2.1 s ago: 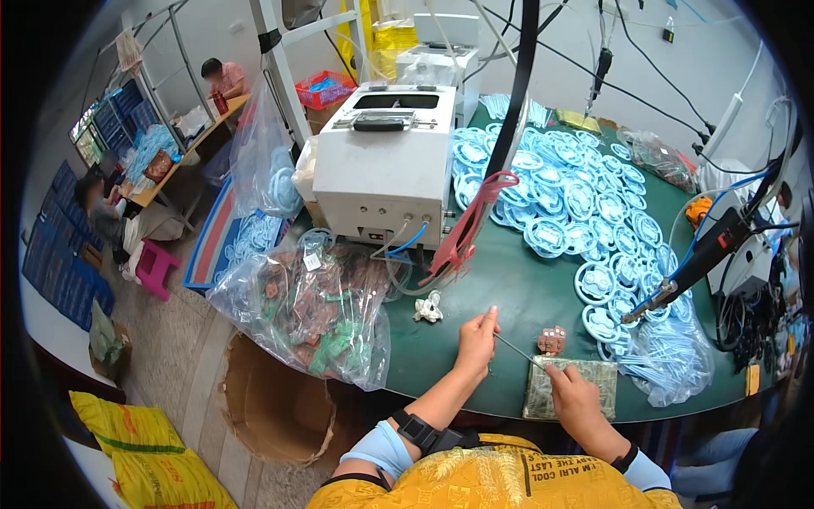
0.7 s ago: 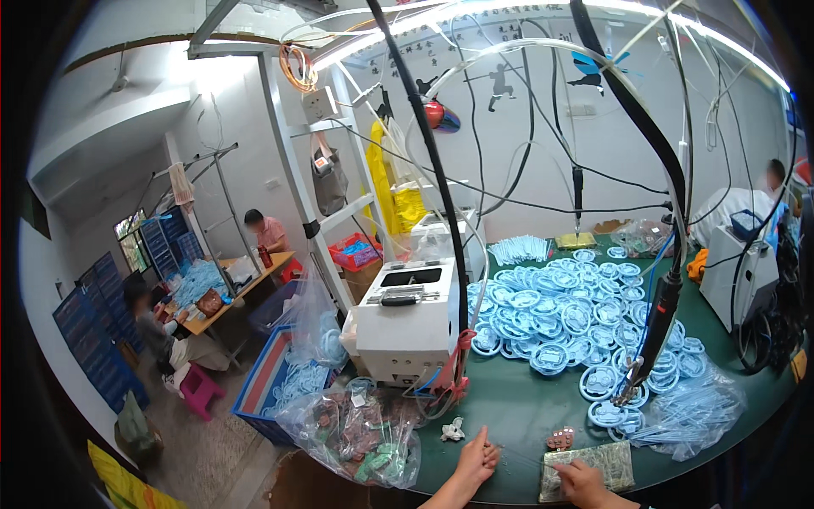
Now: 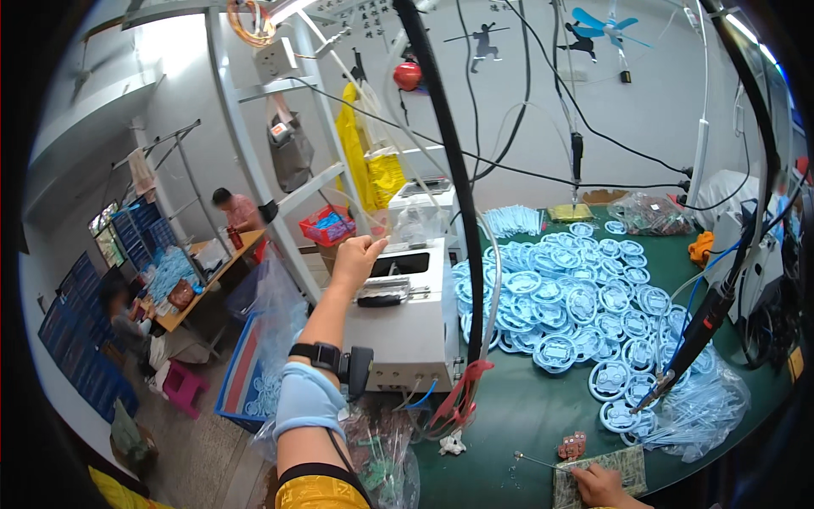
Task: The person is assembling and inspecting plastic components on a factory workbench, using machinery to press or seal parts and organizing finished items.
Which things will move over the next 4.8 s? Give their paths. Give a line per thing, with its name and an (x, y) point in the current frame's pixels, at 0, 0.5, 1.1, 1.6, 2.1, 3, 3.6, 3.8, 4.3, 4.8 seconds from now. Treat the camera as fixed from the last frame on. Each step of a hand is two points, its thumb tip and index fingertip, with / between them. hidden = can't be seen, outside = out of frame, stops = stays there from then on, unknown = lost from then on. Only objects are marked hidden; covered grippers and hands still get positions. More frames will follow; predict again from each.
thin metal magnetic rod: (555, 467) (557, 472) (513, 454) (521, 431) (515, 470) (552, 478) (609, 463) (619, 459) (602, 458) (582, 461)
bunch of small metal screws: (514, 476) (514, 476) (514, 476) (514, 476) (514, 476) (507, 467) (568, 445) (582, 439) (557, 451) (525, 461)
left hand: (384, 241)/(368, 256) (391, 257)/(376, 255) (372, 242)/(365, 235) (331, 338)/(331, 350) (468, 502)/outside (501, 484)/(493, 480) (519, 464)/(525, 461) (557, 448)/(556, 445) (512, 459)/(517, 461) (522, 434)/(539, 454)
right hand: (582, 481)/(571, 470) (584, 487)/(576, 473) (541, 466)/(528, 453) (549, 443)/(540, 433) (545, 482)/(534, 473) (577, 489)/(570, 481) (631, 474)/(625, 464) (642, 472)/(638, 463) (621, 464)/(616, 456) (609, 466)/(602, 460)

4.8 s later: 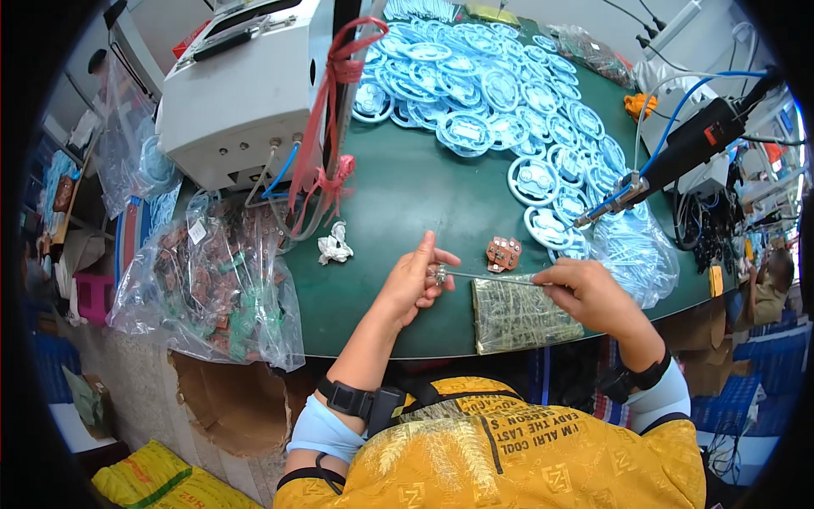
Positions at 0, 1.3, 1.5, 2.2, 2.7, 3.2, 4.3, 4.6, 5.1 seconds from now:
thin metal magnetic rod: (511, 280) (484, 277) (482, 281) (490, 299) (492, 293) (498, 279) (500, 277) (497, 278) (466, 235)
bunch of small metal screws: (436, 274) (435, 207) (430, 212) (425, 228) hidden hidden (424, 229) (426, 234) (393, 239)
left hand: (428, 234)/(451, 265) (415, 175)/(433, 200) (409, 178)/(427, 205) (396, 192)/(410, 223) (435, 189)/(439, 204) (443, 201)/(443, 198) (431, 206)/(438, 199) (435, 205)/(439, 200) (394, 216)/(395, 218)
right hand: (550, 293)/(539, 283) (492, 297)/(490, 297) (496, 299)/(486, 303) (504, 306)/(491, 322) (497, 297)/(483, 304) (503, 288)/(489, 299) (509, 285)/(494, 300) (504, 286)/(488, 300) (476, 252)/(467, 262)

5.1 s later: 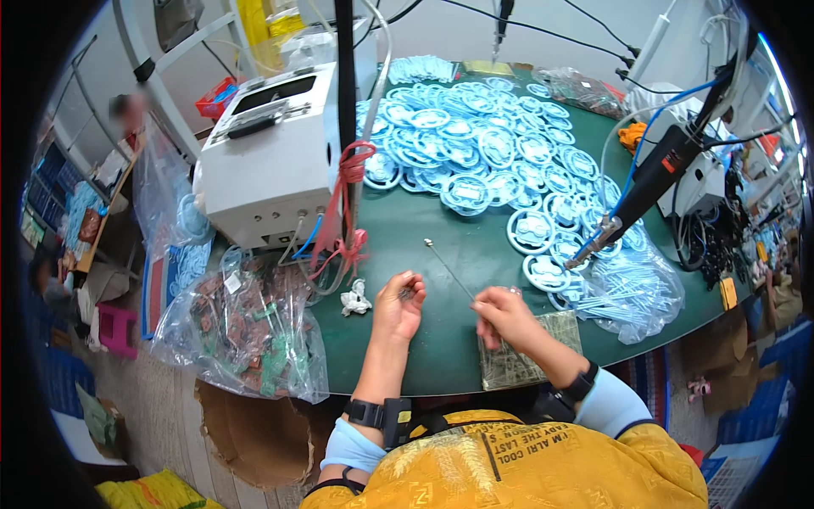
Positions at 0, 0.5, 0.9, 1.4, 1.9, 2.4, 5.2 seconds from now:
bunch of small metal screws: (407, 293) (396, 324) (396, 322) hidden hidden hidden hidden
left hand: (407, 273)/(408, 274) (398, 310)/(401, 299) (393, 305)/(402, 299) (386, 315)/(401, 317) (234, 85)/(234, 119) (272, 89)/(268, 89) unknown
right hand: (478, 300)/(472, 310) (484, 231)/(484, 230) (466, 233)/(466, 233) (397, 339)/(401, 324) (488, 326)/(481, 327) (485, 287)/(482, 290) (717, 411)/(770, 354)

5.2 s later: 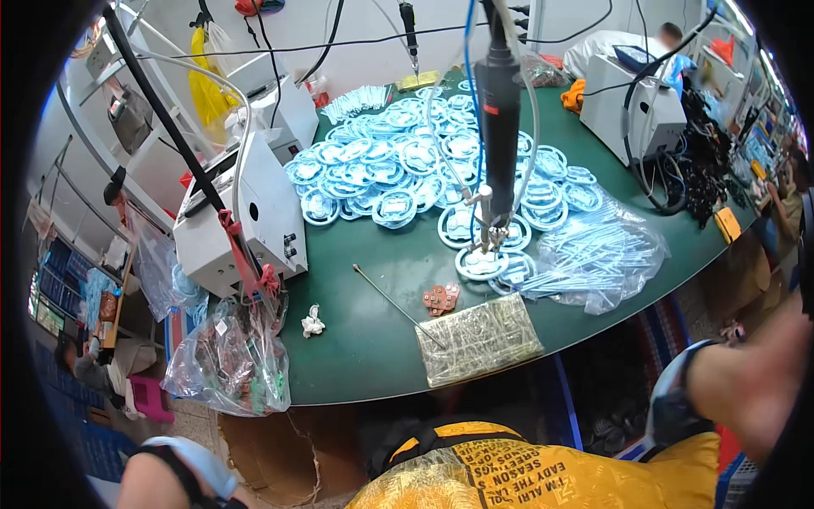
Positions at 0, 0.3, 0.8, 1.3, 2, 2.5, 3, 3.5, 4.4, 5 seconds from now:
thin metal magnetic rod: (399, 308) (399, 308) (378, 317) (273, 383) (310, 354) (142, 245) (173, 228) (179, 227) (188, 228) (190, 229)
left hand: (140, 466)/(119, 431) (364, 336)/(369, 317) (370, 323)/(373, 312) (285, 359)/(279, 346) (299, 369)/(292, 351) (142, 245)/(143, 244) (191, 236)/(190, 240) (184, 229)/(183, 232) (198, 232)/(196, 239) (179, 233)/(180, 239)
right hand: (661, 393)/(735, 292) (496, 376)/(484, 320) (473, 386)/(459, 342) (404, 353)/(396, 341) (328, 346)/(324, 342) (443, 312)/(434, 302) (452, 330)/(448, 319) stops

